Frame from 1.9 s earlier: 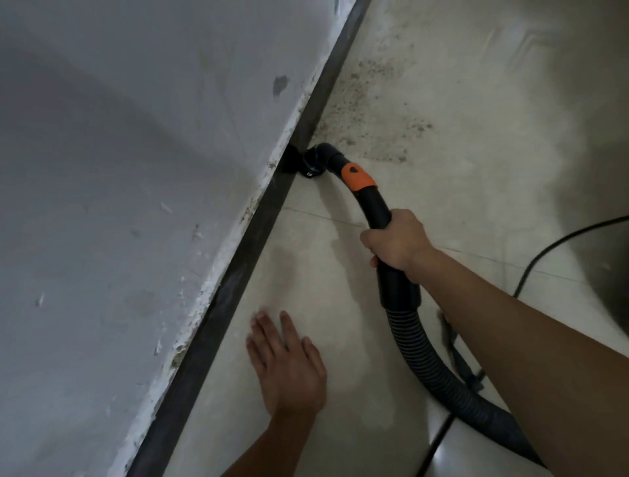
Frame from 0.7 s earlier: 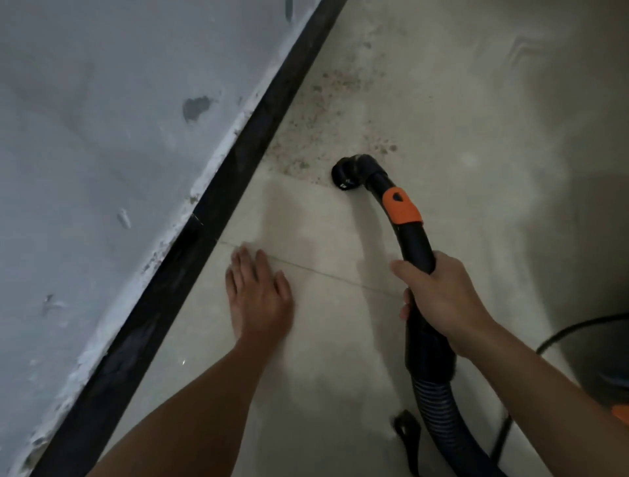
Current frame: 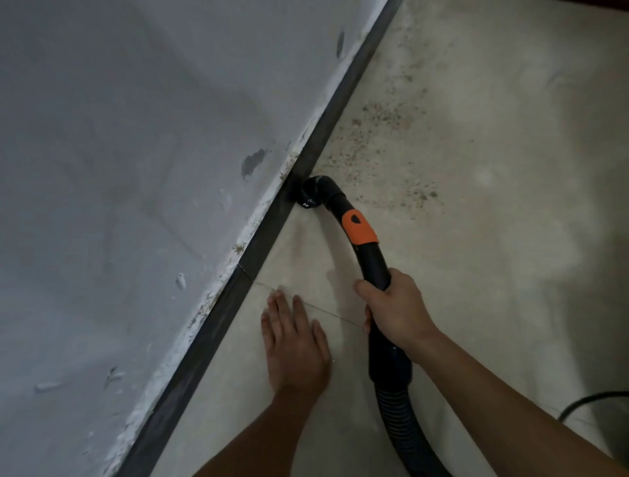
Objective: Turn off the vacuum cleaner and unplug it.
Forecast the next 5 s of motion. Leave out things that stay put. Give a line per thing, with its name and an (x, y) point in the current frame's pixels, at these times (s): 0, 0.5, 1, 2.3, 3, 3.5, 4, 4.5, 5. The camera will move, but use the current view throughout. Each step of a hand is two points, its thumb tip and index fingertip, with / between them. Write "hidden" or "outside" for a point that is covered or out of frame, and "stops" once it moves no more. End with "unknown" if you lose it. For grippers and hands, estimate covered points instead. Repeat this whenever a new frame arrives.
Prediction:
black vacuum hose wand with orange collar: (370, 256) (557, 328) (455, 270) (499, 279) (451, 241) (400, 206) (510, 234) (407, 176) (400, 180)
left hand: (314, 323)/(293, 300) (327, 313)/(314, 288) (324, 294)/(308, 273) stops
right hand: (355, 284)/(364, 287) (526, 349)/(533, 364) (436, 296)/(444, 303) (478, 307)/(487, 317) (432, 265)/(440, 270) (388, 230)/(396, 234) (484, 258)/(491, 267) (392, 197)/(399, 203) (388, 208)/(395, 213)

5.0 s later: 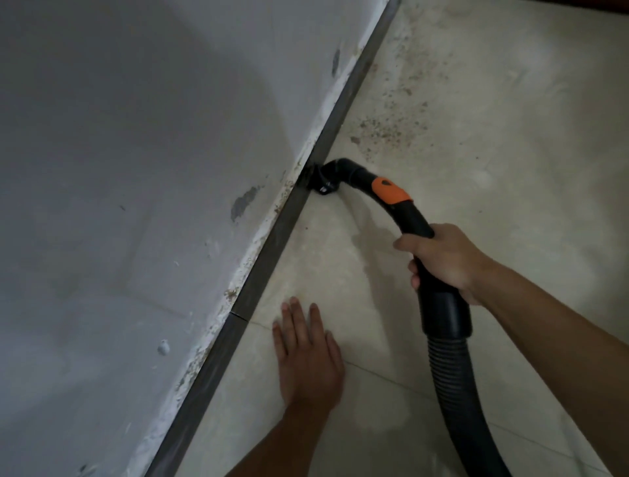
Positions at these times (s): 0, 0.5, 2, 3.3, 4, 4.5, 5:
black vacuum hose wand with orange collar: (406, 213) (510, 328) outside (465, 199) (573, 242) (488, 173) (415, 137)
left hand: (327, 335)/(311, 310) (328, 336)/(309, 307) (346, 313)/(320, 290) (347, 312)/(321, 293) (352, 309)/(327, 292) (357, 244)/(338, 223) (359, 246)/(337, 232)
right hand: (393, 244)/(401, 249) (497, 366)/(509, 371) outside (449, 227)/(455, 229) (546, 270)/(555, 277) (467, 197)/(472, 201) (402, 162)/(409, 163)

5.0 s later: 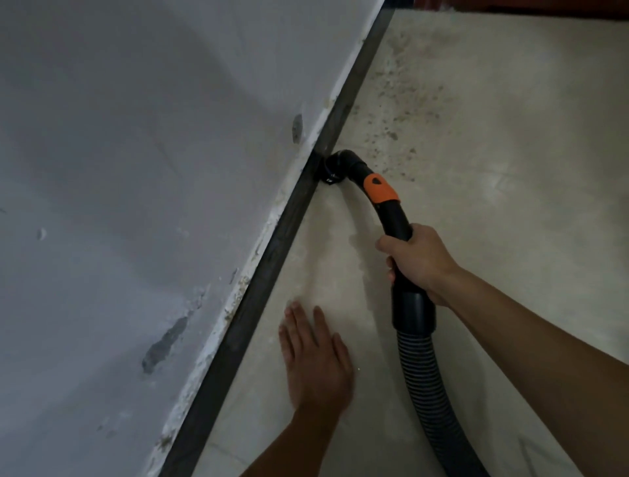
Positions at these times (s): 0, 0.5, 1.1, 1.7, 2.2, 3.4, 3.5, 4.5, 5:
black vacuum hose wand with orange collar: (391, 213) (504, 257) (393, 201) (441, 181) (395, 154) (628, 414) (604, 417) hidden hidden
left hand: (335, 337)/(313, 314) (333, 339)/(313, 317) (335, 338)/(315, 315) (335, 339)/(315, 314) (335, 339)/(316, 315) (318, 392)/(313, 353) (329, 397)/(319, 368) unknown
right hand: (379, 243)/(386, 243) (483, 288)/(494, 294) (381, 229)/(390, 229) (422, 206)/(429, 209) (380, 179)/(388, 184) (604, 456)/(621, 448) (582, 462)/(602, 447) unknown

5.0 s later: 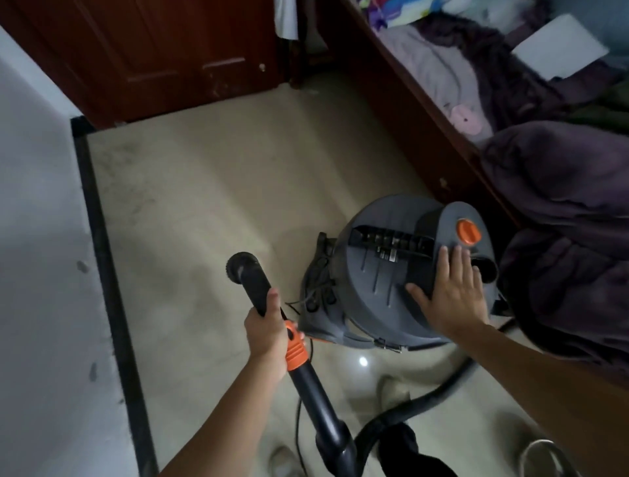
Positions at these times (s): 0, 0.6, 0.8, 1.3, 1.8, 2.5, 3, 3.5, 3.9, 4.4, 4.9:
black vacuum hose wand with orange collar: (299, 364) (306, 287) (285, 270) (230, 199) (145, 156) (198, 185) (184, 208) (175, 218) (150, 214) (163, 210) (154, 227)
gray canister vacuum cleaner with orange knobs: (398, 275) (341, 220) (333, 198) (336, 165) (239, 196) stops
left hand: (274, 288)/(279, 310) (279, 231)/(288, 254) (257, 219)/(264, 242) (210, 153)/(215, 172) (103, 119)/(119, 139) (146, 233)/(145, 243) (142, 253)/(135, 249) (139, 255)/(135, 254) (139, 257)/(134, 254) (137, 258)/(133, 254) (136, 270)/(131, 262)
right hand: (412, 285)/(450, 252) (368, 186)/(385, 157) (351, 152)/(364, 125) (332, 101)/(344, 78) (174, 169)/(180, 164) (200, 202)/(205, 200) (191, 222)/(191, 218) (184, 231)/(185, 227) (157, 228)/(160, 223) (174, 222)/(173, 218) (162, 239)/(163, 234)

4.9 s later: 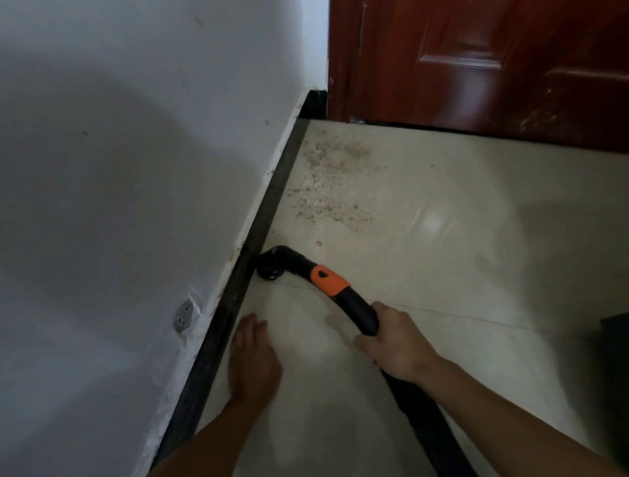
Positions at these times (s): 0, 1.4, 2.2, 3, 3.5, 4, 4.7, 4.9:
black vacuum hose wand with orange collar: (352, 303) (361, 232) (395, 267) (370, 220) (377, 227) (433, 225) (401, 200) (467, 217)
left hand: (260, 354)/(262, 331) (295, 304)/(287, 285) (292, 306)/(289, 294) (302, 273)/(290, 258) (302, 274)/(290, 260) (307, 248)/(297, 236) stops
right hand: (356, 339)/(364, 330) (365, 262)/(371, 255) (402, 304)/(409, 297) (366, 249)/(374, 245) (382, 258)/(388, 252) (426, 254)/(432, 251) (401, 229)/(406, 222) (463, 251)/(468, 246)

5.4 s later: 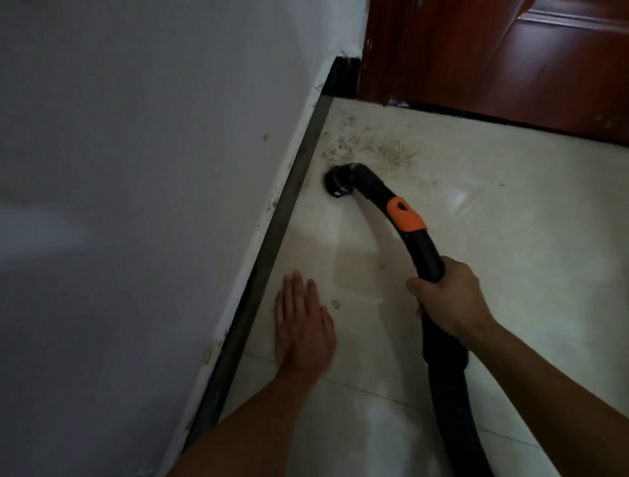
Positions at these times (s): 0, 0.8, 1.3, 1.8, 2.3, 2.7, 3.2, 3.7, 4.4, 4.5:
black vacuum hose wand with orange collar: (420, 245) (616, 320) (465, 232) (424, 220) (509, 233) (423, 199) (504, 233) (425, 173) (478, 182) (451, 169)
left hand: (321, 307)/(307, 283) (317, 304)/(308, 286) (323, 282)/(312, 265) stops
right hand: (410, 283)/(420, 278) (593, 368)/(606, 372) (452, 270)/(462, 268) (418, 258)/(427, 252) (488, 268)/(498, 264) (411, 232)/(423, 228) (488, 271)/(497, 267) (413, 205)/(424, 203) (461, 216)/(472, 213) (436, 202)/(446, 200)

